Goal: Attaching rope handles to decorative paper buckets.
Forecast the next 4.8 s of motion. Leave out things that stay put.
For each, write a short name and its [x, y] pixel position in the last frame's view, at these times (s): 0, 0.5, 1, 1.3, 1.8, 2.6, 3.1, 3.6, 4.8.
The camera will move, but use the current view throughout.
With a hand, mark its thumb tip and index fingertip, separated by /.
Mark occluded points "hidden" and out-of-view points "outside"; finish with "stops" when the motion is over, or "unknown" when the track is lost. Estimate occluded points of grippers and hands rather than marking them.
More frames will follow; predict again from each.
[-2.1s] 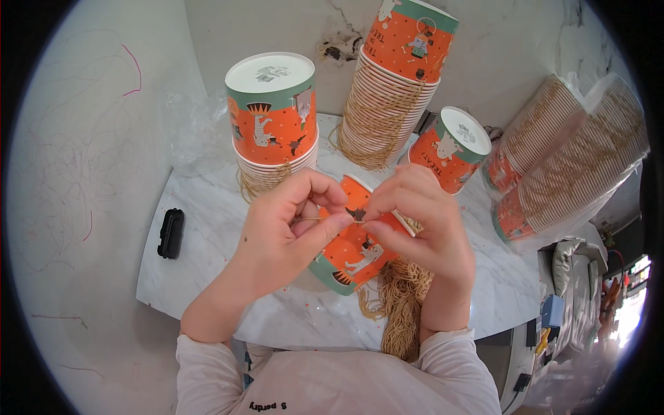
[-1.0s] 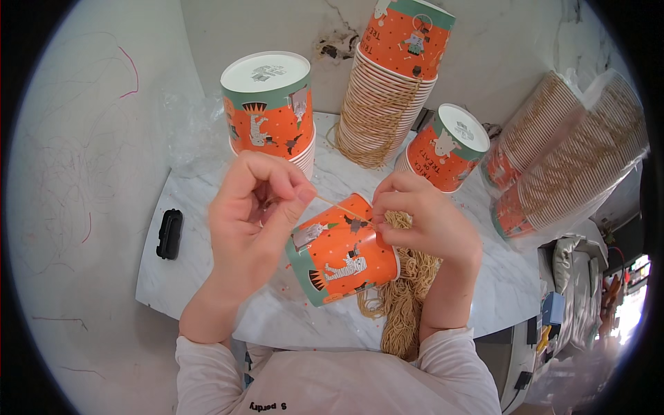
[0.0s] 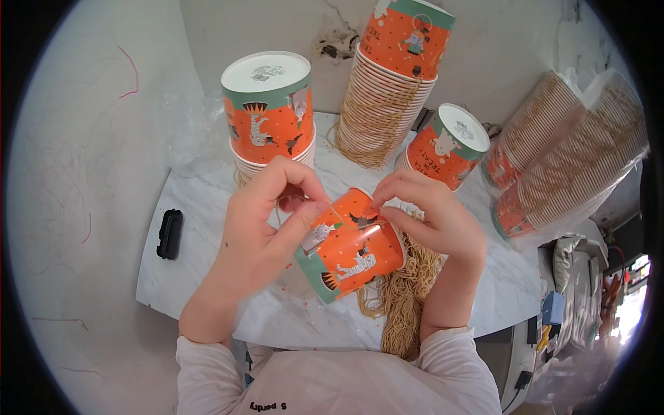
orange Halloween paper bucket: [351, 246] [354, 246] [341, 218] [334, 211] [335, 204] stops
tan rope handle: [336, 212] [343, 213] [355, 220] [358, 225] [356, 239] [356, 174] [345, 217] [352, 212] [355, 218]
left hand: [316, 207]/[313, 198] [331, 213]/[328, 202] [326, 213]/[323, 199] [336, 226]/[335, 207] [344, 238]/[338, 216] [281, 204]/[285, 200] [328, 218]/[338, 209] [329, 220]/[332, 210] [331, 219]/[325, 219]
right hand: [389, 216]/[384, 209] [389, 202]/[385, 190] [385, 222]/[370, 190] [390, 220]/[381, 215] [367, 231]/[356, 209] [422, 160]/[424, 157] [333, 228]/[332, 183] [359, 225]/[363, 202] [343, 230]/[350, 214]

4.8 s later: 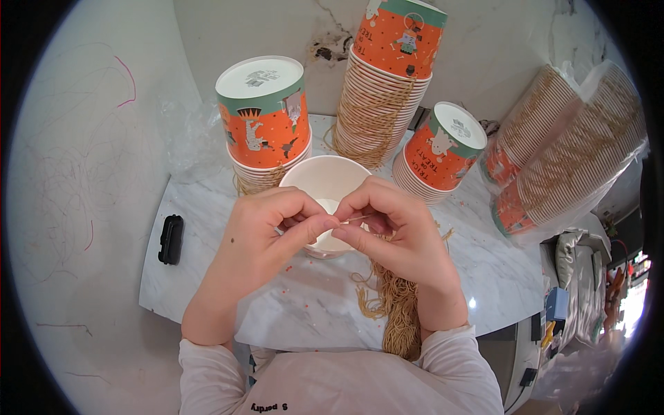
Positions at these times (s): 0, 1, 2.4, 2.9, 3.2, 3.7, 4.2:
orange Halloween paper bucket: [330, 206] [333, 241] [356, 200] [343, 228] [320, 273] [346, 235] [343, 239]
tan rope handle: [351, 220] [392, 213] [446, 182] [462, 210] [461, 214] [372, 211] [356, 212]
left hand: [327, 222]/[322, 222] [274, 207]/[294, 186] [306, 168]/[322, 163] [268, 166]/[294, 155] [277, 208]/[301, 209] [330, 221]/[348, 200] [337, 229]/[354, 202]
right hand: [339, 232]/[346, 216] [378, 222]/[379, 213] [469, 147]/[477, 140] [482, 140]/[486, 137] [513, 140]/[517, 138] [393, 205]/[391, 195] [371, 218]/[374, 209]

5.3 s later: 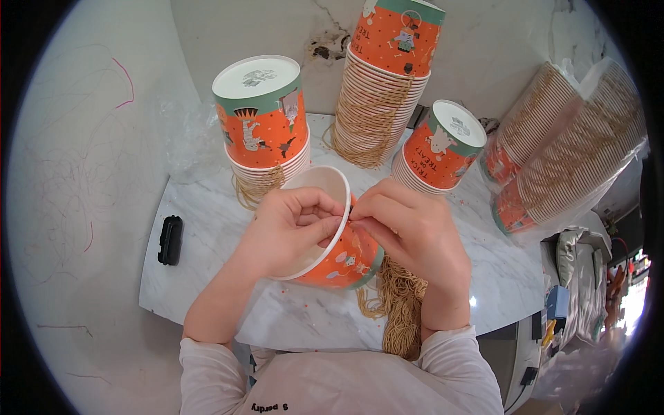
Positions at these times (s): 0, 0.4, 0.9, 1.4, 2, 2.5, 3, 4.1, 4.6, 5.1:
orange Halloween paper bucket: [327, 233] [336, 231] [341, 254] [341, 280] [361, 283] [358, 284] [356, 276] stops
tan rope handle: [350, 219] [353, 213] [352, 211] [346, 222] [339, 232] [313, 285] [313, 288] [326, 278] [329, 273] [331, 273]
left hand: [338, 223]/[346, 214] [326, 215]/[332, 210] [338, 219]/[339, 212] [335, 219]/[334, 213] [332, 233]/[335, 209] [328, 237]/[338, 190] [314, 218]/[319, 197] [315, 216]/[312, 210] [323, 205]/[318, 201] [324, 214]/[322, 209]
right hand: [363, 226]/[365, 216] [371, 218]/[369, 209] [374, 212]/[370, 203] [356, 230]/[356, 219] [356, 235]/[356, 227] [355, 226]/[353, 220] [352, 222]/[350, 213] [341, 192]/[339, 187] [336, 204]/[331, 195] [343, 202]/[344, 187]

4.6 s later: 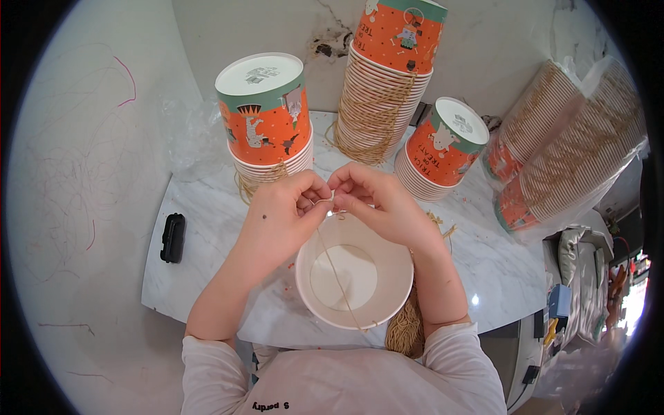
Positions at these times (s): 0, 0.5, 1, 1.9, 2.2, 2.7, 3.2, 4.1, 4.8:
tan rope handle: [333, 270] [335, 269] [334, 272] [334, 277] [334, 276] [339, 271] [353, 269] [350, 273] [349, 258]
left hand: [327, 202]/[322, 198] [328, 210]/[326, 206] [330, 214]/[326, 211] [330, 210]/[328, 190] [327, 211]/[329, 205] [333, 200]/[329, 197] [335, 195]/[336, 194] [333, 198]/[335, 198] [339, 192]/[339, 187]
right hand: [340, 201]/[335, 192] [347, 199]/[348, 183] [344, 199]/[343, 187] [350, 202]/[345, 190] [349, 211]/[349, 205] [338, 217]/[344, 203] [348, 203]/[347, 197] [347, 209]/[351, 203] [352, 197]/[355, 191]

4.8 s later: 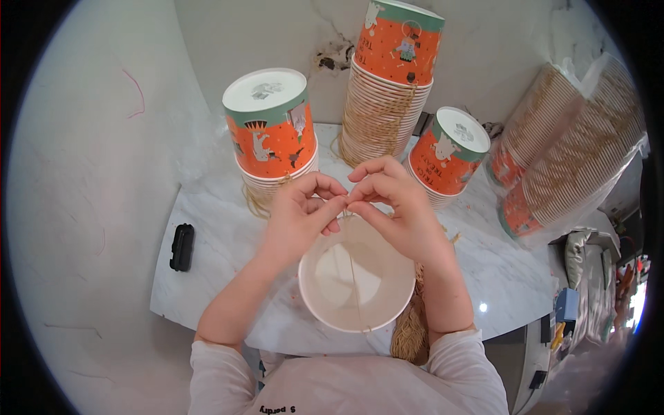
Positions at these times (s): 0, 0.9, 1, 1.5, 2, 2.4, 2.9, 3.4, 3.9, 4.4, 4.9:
orange Halloween paper bucket: [357, 273] [361, 266] [360, 267] [359, 263] [359, 268] [359, 269] [361, 270] [360, 273] [368, 253] [376, 266] [370, 277]
tan rope handle: [353, 268] [351, 261] [349, 262] [348, 260] [349, 264] [347, 267] [346, 269] [348, 272] [327, 221] [339, 237] [332, 241]
left hand: [343, 204]/[342, 199] [329, 198]/[326, 190] [327, 197]/[324, 189] [330, 202]/[325, 195] [326, 203]/[328, 198] [320, 201]/[319, 203] [320, 213]/[320, 212] [311, 200]/[309, 209] [310, 201]/[315, 209] [325, 218]/[324, 215] [321, 241]/[312, 219]
right hand: [355, 208]/[357, 202] [343, 198]/[343, 193] [341, 201]/[340, 194] [344, 195]/[340, 192] [341, 201]/[340, 196] [349, 201]/[345, 194] [352, 205]/[357, 199] [346, 229]/[341, 205] [363, 227]/[354, 205] [349, 234]/[355, 224] [354, 251]/[357, 241]

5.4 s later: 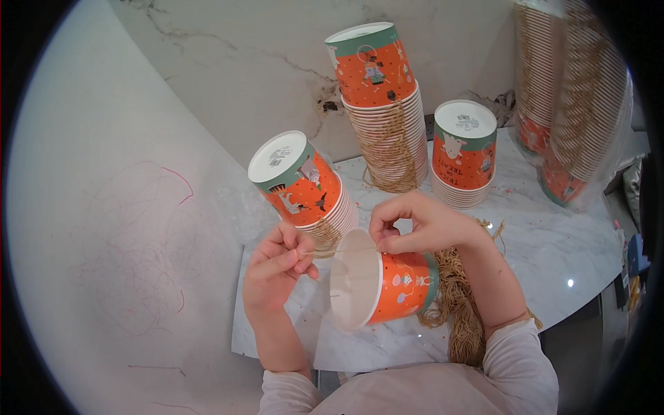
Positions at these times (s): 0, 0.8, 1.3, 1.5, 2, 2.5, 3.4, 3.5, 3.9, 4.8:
orange Halloween paper bucket: [384, 279] [374, 276] [374, 275] [374, 275] [368, 275] [303, 225] [219, 170] [228, 162] [273, 162] [291, 179]
tan rope handle: [337, 251] [349, 244] [343, 246] [344, 248] hidden hidden [225, 234] [233, 224] [284, 209] [309, 230]
left hand: [292, 254]/[287, 245] [351, 260]/[346, 238] [339, 250]/[336, 240] [333, 249]/[333, 241] [340, 251]/[332, 228] [233, 222]/[235, 213] [207, 214]/[218, 201] [216, 212]/[222, 199] [245, 204]/[253, 190] [261, 203]/[266, 195]
right hand: [385, 246]/[384, 244] [362, 245]/[362, 240] [357, 256]/[358, 246] [356, 253]/[357, 245] [366, 240]/[362, 229] [405, 278]/[364, 160] [218, 188]/[234, 98] [222, 178]/[239, 100] [252, 161]/[286, 112] [275, 177]/[307, 134]

